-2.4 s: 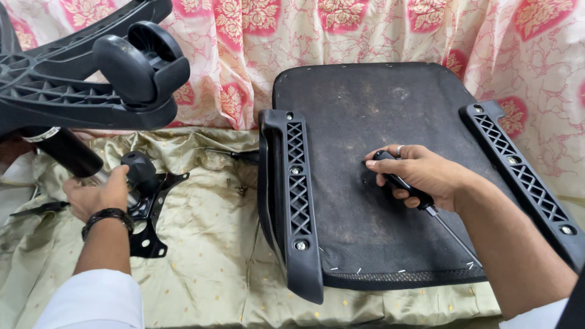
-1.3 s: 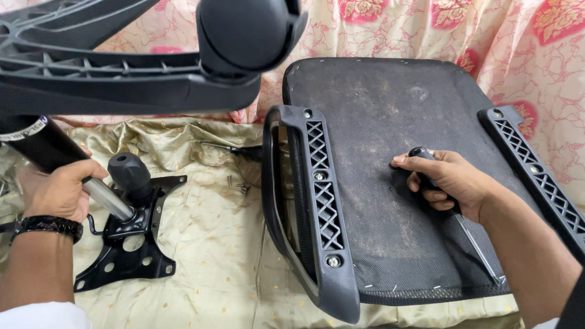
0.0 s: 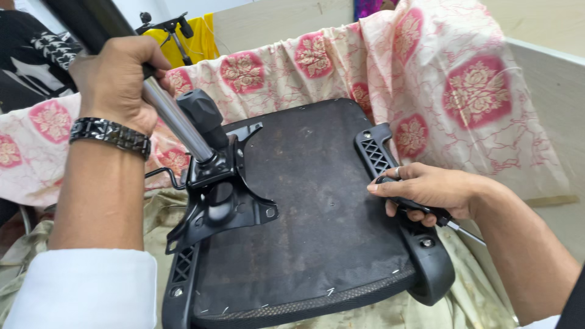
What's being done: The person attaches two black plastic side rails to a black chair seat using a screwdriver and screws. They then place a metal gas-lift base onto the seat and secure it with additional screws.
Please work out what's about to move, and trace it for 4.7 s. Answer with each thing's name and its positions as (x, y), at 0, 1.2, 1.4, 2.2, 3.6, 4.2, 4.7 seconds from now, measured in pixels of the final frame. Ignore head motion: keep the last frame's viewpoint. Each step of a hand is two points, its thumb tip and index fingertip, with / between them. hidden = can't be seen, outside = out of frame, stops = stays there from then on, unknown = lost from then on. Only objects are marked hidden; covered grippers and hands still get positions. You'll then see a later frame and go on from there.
black-handled screwdriver: (430, 210) (396, 200) (396, 200) (376, 175) (312, 166) stops
gas-lift chair base with mounting plate: (169, 110) (254, 121) (253, 122) (264, 134) (272, 128) stops
left hand: (160, 52)/(140, 44) (264, 82)/(254, 73) (263, 81)/(253, 74) (242, 192)/(240, 187) (241, 211)/(244, 207) stops
right hand: (367, 190)/(383, 199) (355, 200)/(365, 187) (355, 200)/(366, 185) (335, 183)/(345, 176) (298, 180)/(307, 178) (300, 180)/(309, 177) (302, 179)/(313, 177)

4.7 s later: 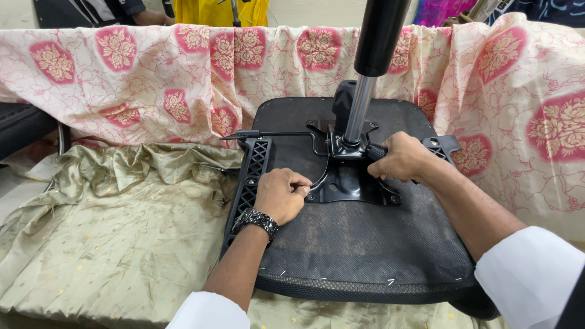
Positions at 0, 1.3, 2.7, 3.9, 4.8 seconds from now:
right hand: (373, 172)/(384, 173) (373, 175)/(387, 176) (372, 175)/(391, 171) (372, 178)/(387, 179) (367, 178)/(394, 179)

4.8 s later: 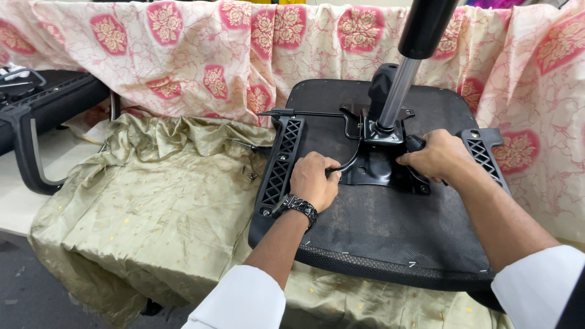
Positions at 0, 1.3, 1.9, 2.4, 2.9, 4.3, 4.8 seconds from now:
black-handled screwdriver: (425, 157) (422, 168) (346, 185) (345, 188) (346, 187) (409, 209) (419, 211)
gas-lift chair base with mounting plate: (396, 96) (398, 96) (382, 91) stops
small metal screw: hidden hidden (249, 179) (263, 184) (260, 184) (317, 169) (329, 175)
left hand: (338, 172)/(338, 167) (278, 138)/(278, 133) (243, 185)/(246, 182) (262, 184)/(258, 180) (260, 187)/(257, 183) (321, 170)/(322, 160) (331, 180)/(331, 170)
right hand: (398, 162)/(426, 166) (377, 157)/(397, 160) (309, 165)/(316, 154) (312, 169)/(316, 159) (311, 170)/(315, 158) (384, 160)/(379, 169) (390, 164)/(385, 172)

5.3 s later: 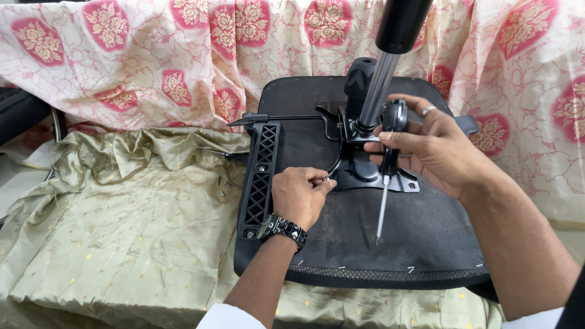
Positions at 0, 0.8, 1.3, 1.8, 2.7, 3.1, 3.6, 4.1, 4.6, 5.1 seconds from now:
black-handled screwdriver: (388, 164) (400, 148) (371, 118) (363, 113) (397, 150) (395, 142) (395, 141) (395, 142) (389, 135) (371, 107)
right hand: (385, 134)/(389, 101) (385, 149)/(402, 134) (371, 87)/(401, 54) (351, 96)/(386, 50) (376, 156)/(399, 145) (392, 153)/(398, 149) (390, 153)/(395, 151) (388, 153)/(395, 150) (378, 149)/(394, 127) (355, 92)/(385, 44)

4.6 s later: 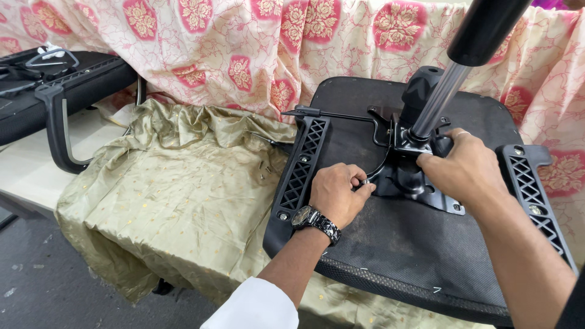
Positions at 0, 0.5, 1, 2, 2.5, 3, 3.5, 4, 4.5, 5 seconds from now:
black-handled screwdriver: (444, 149) (430, 114) (407, 113) (385, 118) (372, 116) (377, 117) (378, 118) stops
right hand: (429, 161)/(452, 142) (416, 96)/(458, 50) (388, 98)/(426, 56) (392, 98)/(406, 55) (372, 97)/(384, 61) (379, 92)/(390, 54) (377, 94)/(393, 58) (385, 95)/(402, 63) (368, 101)/(396, 65) (376, 96)/(404, 65)

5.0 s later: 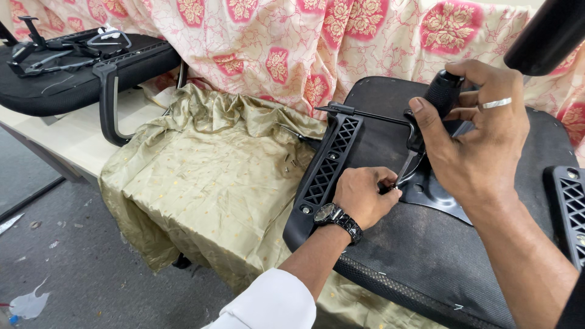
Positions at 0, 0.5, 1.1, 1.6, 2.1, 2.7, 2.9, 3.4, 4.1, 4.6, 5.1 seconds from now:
right hand: (420, 100)/(456, 70) (432, 105)/(465, 74) (420, 102)/(460, 68) (434, 99)/(460, 71) (432, 100)/(467, 71) (438, 97)/(464, 76) (425, 102)/(465, 76) (436, 99)/(476, 81) (430, 98)/(461, 71) (422, 102)/(460, 74) (423, 93)/(454, 70)

